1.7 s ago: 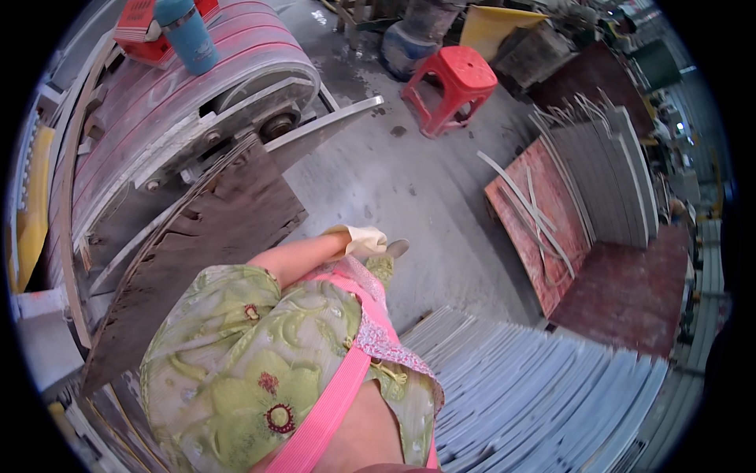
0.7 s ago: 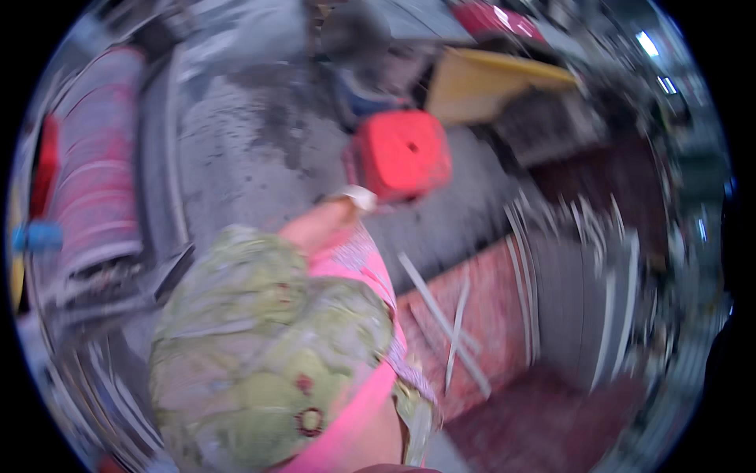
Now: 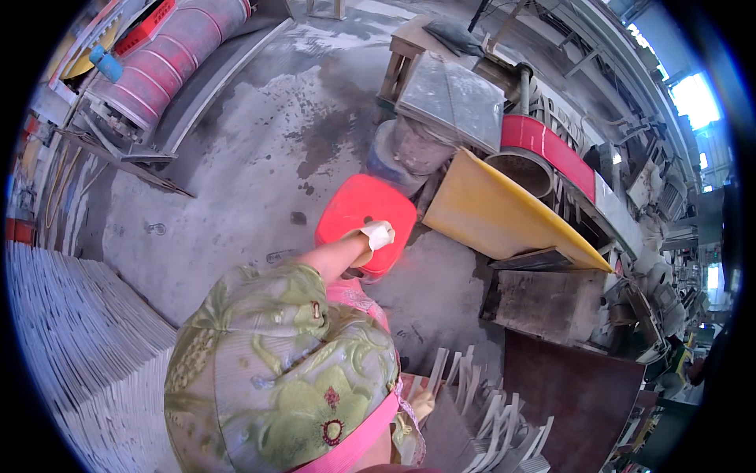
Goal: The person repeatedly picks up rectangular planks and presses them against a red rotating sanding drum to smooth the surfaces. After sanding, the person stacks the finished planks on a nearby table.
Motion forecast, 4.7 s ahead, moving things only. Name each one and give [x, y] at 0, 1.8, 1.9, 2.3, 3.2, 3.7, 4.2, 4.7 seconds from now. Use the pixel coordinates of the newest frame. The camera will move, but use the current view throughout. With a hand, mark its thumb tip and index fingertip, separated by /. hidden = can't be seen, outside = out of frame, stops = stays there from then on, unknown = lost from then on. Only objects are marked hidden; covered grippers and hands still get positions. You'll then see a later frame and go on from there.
stack of white marble tiles: hidden [604, 181] [604, 181] [603, 181] [599, 182] [606, 186] [607, 185] [614, 193]
left hand: [397, 237]/[392, 243] [570, 182]/[568, 172] [566, 179]/[564, 170] [565, 179]/[562, 169] [589, 178]/[580, 184] [599, 190]/[594, 192] [596, 194]/[588, 190] [604, 212]/[598, 192]
right hand: [436, 387]/[429, 383] [583, 192]/[596, 191] [576, 193]/[592, 189] [578, 192]/[590, 186] [586, 206]/[600, 206] [608, 207]/[602, 207] [596, 214]/[603, 212] [611, 214]/[612, 215]

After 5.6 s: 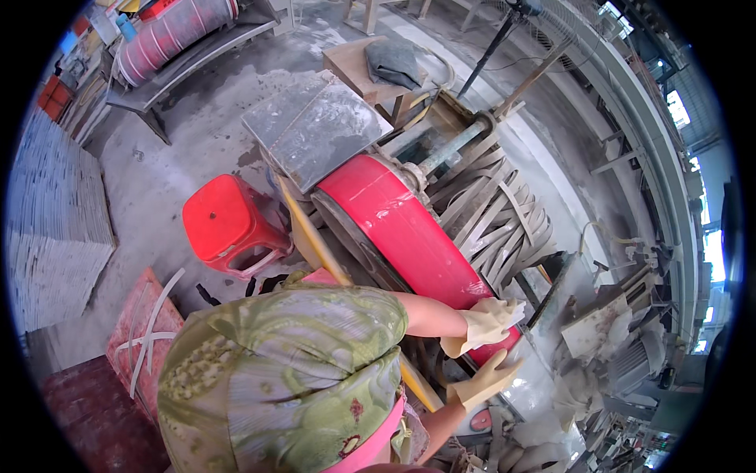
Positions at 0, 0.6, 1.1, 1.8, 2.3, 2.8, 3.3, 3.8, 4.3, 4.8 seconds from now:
stack of white marble tiles: [506, 320] [507, 323] [500, 322] [496, 322] [495, 319] [496, 319] [494, 320] [492, 318] [495, 317] [480, 302]
white marble tile: hidden hidden hidden [529, 384] [531, 385] [496, 324] hidden hidden hidden hidden
white marble tile: hidden hidden hidden hidden hidden hidden [530, 397] [511, 355] [498, 330] hidden
left hand: [507, 336]/[514, 297] [505, 337]/[508, 300] [502, 334]/[503, 297] [499, 338]/[502, 290] [496, 334]/[497, 289] [496, 340]/[504, 286] [490, 331]/[494, 288] [493, 332]/[501, 281] [501, 335]/[509, 300] [499, 306]/[514, 288]
right hand: [504, 356]/[515, 356] [507, 347]/[504, 341] [512, 375]/[523, 379] [512, 358]/[525, 361] [534, 388]/[531, 388] [501, 345]/[494, 333] [525, 391]/[536, 398] [501, 369]/[514, 369] [477, 336]/[483, 325] [454, 291]/[457, 288]

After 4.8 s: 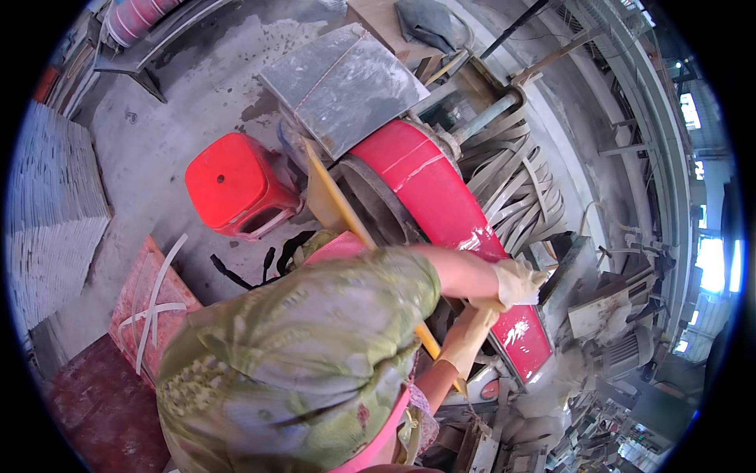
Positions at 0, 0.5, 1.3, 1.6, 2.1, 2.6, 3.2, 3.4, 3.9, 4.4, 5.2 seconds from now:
stack of white marble tiles: [515, 290] [492, 265] [480, 242] [481, 243] [482, 246] [473, 239] [466, 230] [466, 227] [471, 235] [478, 243] [473, 241]
left hand: [519, 286]/[534, 271] [464, 265]/[515, 249] [479, 225]/[476, 194] [489, 232]/[501, 183] [461, 245]/[503, 222] [447, 241]/[478, 219] [446, 230]/[489, 210] [438, 230]/[478, 205] [444, 238]/[475, 214] [461, 252]/[481, 241] [463, 247]/[478, 240]
right hand: [485, 272]/[485, 267] [547, 308]/[547, 285] [513, 263]/[510, 248] [507, 261]/[513, 247] [509, 254]/[509, 240] [501, 246]/[503, 234] [496, 239]/[499, 227] [495, 237]/[500, 225] [498, 240]/[500, 228] [506, 256]/[507, 249] [504, 260]/[507, 256]

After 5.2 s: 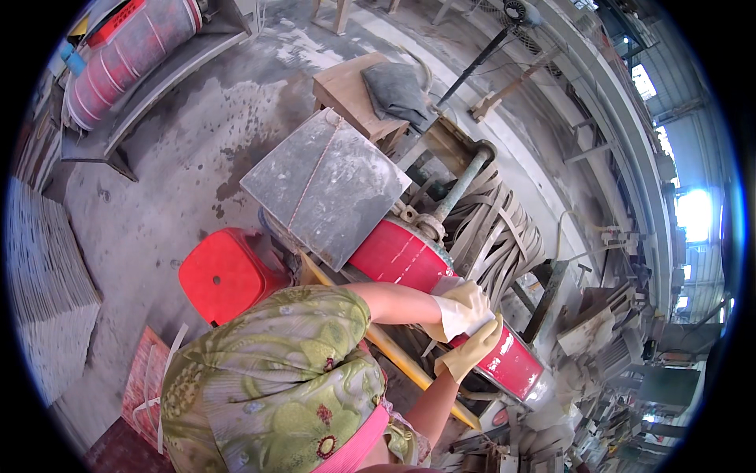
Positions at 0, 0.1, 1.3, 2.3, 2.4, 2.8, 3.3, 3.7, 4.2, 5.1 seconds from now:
stack of white marble tiles: [465, 310] [465, 310] [463, 306] [464, 302] [466, 301] [468, 299] [468, 291] [469, 295] [458, 299] [444, 311]
left hand: [457, 317]/[469, 308] [458, 317]/[469, 308] [452, 315]/[464, 304] [456, 314]/[469, 301] [457, 313]/[470, 300] [460, 313]/[474, 299] [462, 310]/[477, 295] [456, 310]/[472, 297] [447, 316]/[464, 304] [436, 316]/[470, 296]
right hand: [495, 322]/[496, 314] [495, 323]/[497, 314] [492, 321]/[497, 314] [494, 316]/[499, 308] [494, 315]/[501, 307] [497, 314]/[502, 306] [497, 311]/[504, 304] [495, 308]/[501, 301] [488, 339]/[498, 334] [264, 413]/[259, 410]

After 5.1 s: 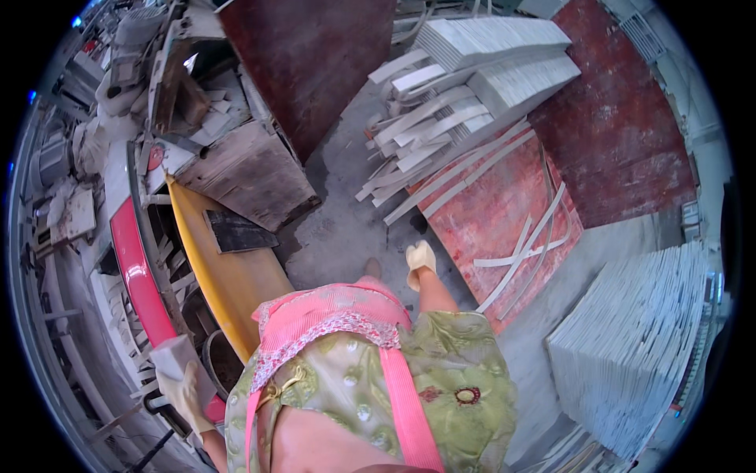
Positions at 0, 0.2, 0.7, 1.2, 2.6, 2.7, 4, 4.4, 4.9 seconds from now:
stack of white marble tiles: [182, 369] [207, 303] [462, 127] [488, 104] [489, 91] stops
left hand: [189, 365]/[163, 359] [221, 302]/[190, 287] [429, 141]/[457, 102] [462, 101]/[495, 99] [465, 109]/[484, 90] [464, 111]/[480, 92] [465, 103]/[449, 88] [472, 98]/[454, 88] [472, 95]/[453, 88]
right hand: [409, 247]/[416, 244] [421, 229]/[424, 224] [456, 314]/[453, 314] [438, 314]/[436, 319] [520, 132]/[517, 130] [523, 139]/[517, 139] [493, 115]/[489, 122] [494, 110]/[490, 115] [480, 120]/[487, 137]

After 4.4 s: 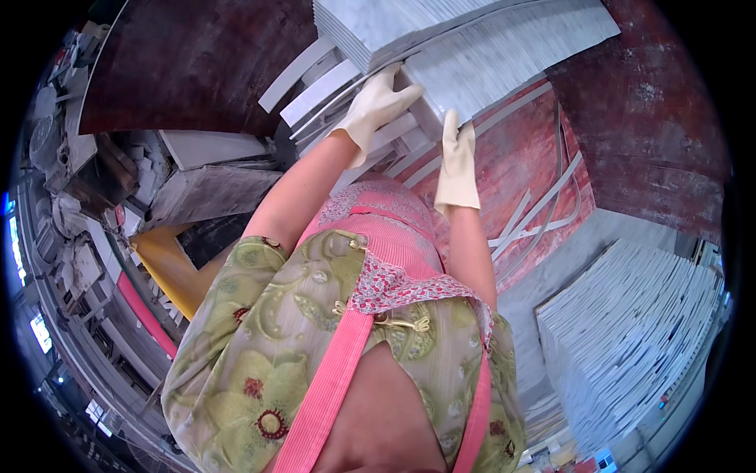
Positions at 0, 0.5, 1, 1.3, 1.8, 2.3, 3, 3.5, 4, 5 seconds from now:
thin bundle of marble tiles: [423, 101] [426, 104] [424, 104] [425, 106] [435, 110] [477, 91] [402, 113] [408, 108] stops
left hand: [419, 93]/[402, 68] [421, 88]/[401, 68] [417, 90]/[396, 65] [429, 95]/[398, 65] [431, 90]/[407, 71] [470, 62]/[444, 57] [365, 139]/[364, 134] [400, 133]/[402, 125] [400, 136]/[392, 131] [409, 152]/[398, 150]
right hand: [450, 115]/[454, 108] [434, 123]/[451, 138] [453, 112]/[439, 126] [454, 116]/[442, 122] [431, 130]/[445, 124] [474, 116]/[484, 112] [418, 125]/[404, 134] [438, 122]/[435, 138] [429, 117]/[456, 130] [448, 181]/[440, 179]

